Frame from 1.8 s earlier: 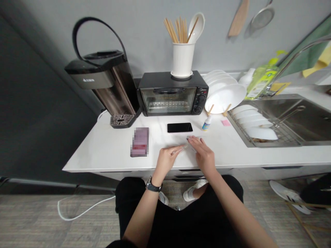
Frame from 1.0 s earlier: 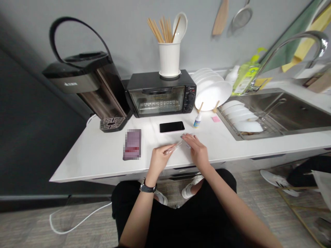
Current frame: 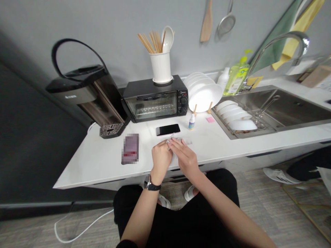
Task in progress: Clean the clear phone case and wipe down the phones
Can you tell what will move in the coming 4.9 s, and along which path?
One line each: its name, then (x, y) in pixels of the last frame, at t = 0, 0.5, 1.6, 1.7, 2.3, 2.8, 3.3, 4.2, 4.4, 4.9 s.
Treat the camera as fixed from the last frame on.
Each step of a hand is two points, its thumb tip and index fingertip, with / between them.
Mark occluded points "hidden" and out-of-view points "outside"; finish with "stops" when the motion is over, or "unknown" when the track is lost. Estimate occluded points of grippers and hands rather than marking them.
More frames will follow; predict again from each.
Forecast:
clear phone case: (169, 141) (173, 142) (172, 141) (171, 142) (171, 142) (172, 146) (169, 143) (172, 142) (175, 144) (172, 141)
left hand: (167, 145)/(173, 149) (171, 145)/(178, 143) (167, 148)/(174, 145) (167, 148)/(174, 149) (168, 149)/(175, 147) (167, 146)/(176, 142) (167, 148)/(174, 144) (168, 148)/(176, 145) (171, 147)/(179, 144) (169, 147)/(175, 146)
right hand: (181, 152)/(169, 143) (187, 148)/(178, 138) (177, 156)/(166, 148) (178, 155)/(167, 150) (177, 157)/(165, 150) (182, 152)/(178, 139) (177, 155)/(165, 153) (179, 156)/(166, 151) (190, 150)/(179, 143) (179, 156)/(166, 148)

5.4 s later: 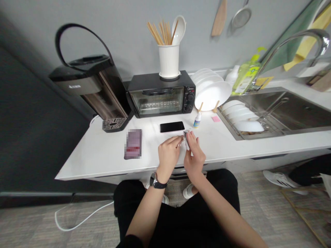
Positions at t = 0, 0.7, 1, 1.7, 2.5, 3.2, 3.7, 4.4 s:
small grey cleaning cloth: (188, 139) (184, 143) (188, 140) (183, 141) (189, 137) (189, 135) (190, 137) (198, 147)
left hand: (176, 143)/(184, 141) (175, 143)/(181, 147) (176, 142)/(183, 143) (174, 142)/(180, 146) (175, 141)/(181, 145) (175, 141)/(182, 142) (177, 142)/(184, 142) (177, 134)/(169, 129)
right hand: (192, 149)/(189, 134) (188, 152)/(178, 143) (194, 148)/(184, 138) (189, 149)/(181, 140) (190, 149)/(182, 139) (189, 148)/(180, 139) (189, 148)/(184, 140) (191, 145)/(190, 145)

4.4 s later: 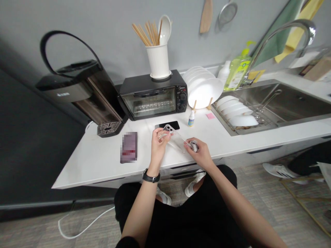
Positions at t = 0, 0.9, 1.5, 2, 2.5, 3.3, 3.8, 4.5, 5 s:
clear phone case: (173, 138) (170, 148) stops
small grey cleaning cloth: (193, 146) (176, 143) (169, 144) (178, 141) (167, 152) (166, 145) (176, 137) (176, 145) (164, 144)
left hand: (171, 134)/(163, 130) (171, 157)/(164, 135) (175, 164)/(159, 136) (176, 163)/(159, 137) (171, 161)/(157, 137) (173, 162)/(155, 137) stops
right hand: (185, 145)/(185, 145) (177, 145)/(172, 140) (167, 154)/(162, 145) (178, 149)/(171, 143) (167, 163)/(158, 158) (165, 154)/(158, 151) (175, 144)/(170, 141) (176, 153)/(170, 149) (167, 151)/(160, 140)

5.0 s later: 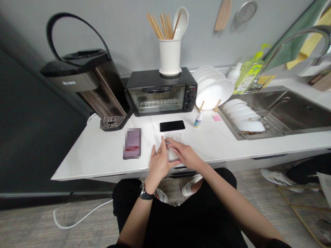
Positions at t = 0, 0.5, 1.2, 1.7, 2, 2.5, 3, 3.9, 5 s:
small grey cleaning cloth: (170, 143) (170, 143) (172, 138) (182, 144) (175, 136) (182, 148) (171, 142) (173, 146) (179, 151)
right hand: (172, 150)/(165, 138) (169, 147)/(164, 150) (169, 141)/(165, 143) (179, 147)/(176, 147) (171, 135)/(169, 136) (177, 149)/(175, 151) (167, 142)/(165, 143) (168, 148)/(166, 150) (176, 155)/(174, 158)

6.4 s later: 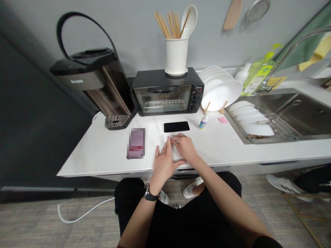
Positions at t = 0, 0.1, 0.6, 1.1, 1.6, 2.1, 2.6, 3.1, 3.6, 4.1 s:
small grey cleaning cloth: (176, 141) (177, 148) (184, 134) (181, 151) (175, 139) (185, 138) (181, 153) (175, 138) (184, 135) (179, 154)
right hand: (172, 140)/(170, 143) (172, 149)/(170, 152) (181, 136)/(179, 137) (179, 155)/(176, 156) (171, 140)/(169, 142) (182, 138)/(180, 140) (176, 155)/(176, 158) (173, 137)/(170, 139) (184, 137)/(181, 138) (175, 156)/(174, 158)

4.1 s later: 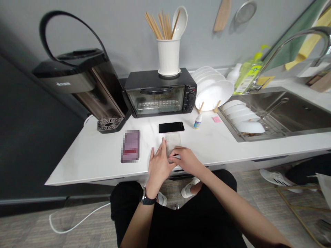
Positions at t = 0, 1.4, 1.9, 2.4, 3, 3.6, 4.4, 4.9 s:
small grey cleaning cloth: (174, 156) (170, 143) (179, 133) (178, 153) (171, 149) (169, 136) (169, 138) (178, 140)
right hand: (171, 157)/(170, 159) (165, 143)/(163, 145) (177, 134)/(176, 134) (174, 154)/(174, 156) (167, 151)/(166, 152) (168, 136)/(169, 135) (167, 140)/(167, 141) (176, 139)/(175, 140)

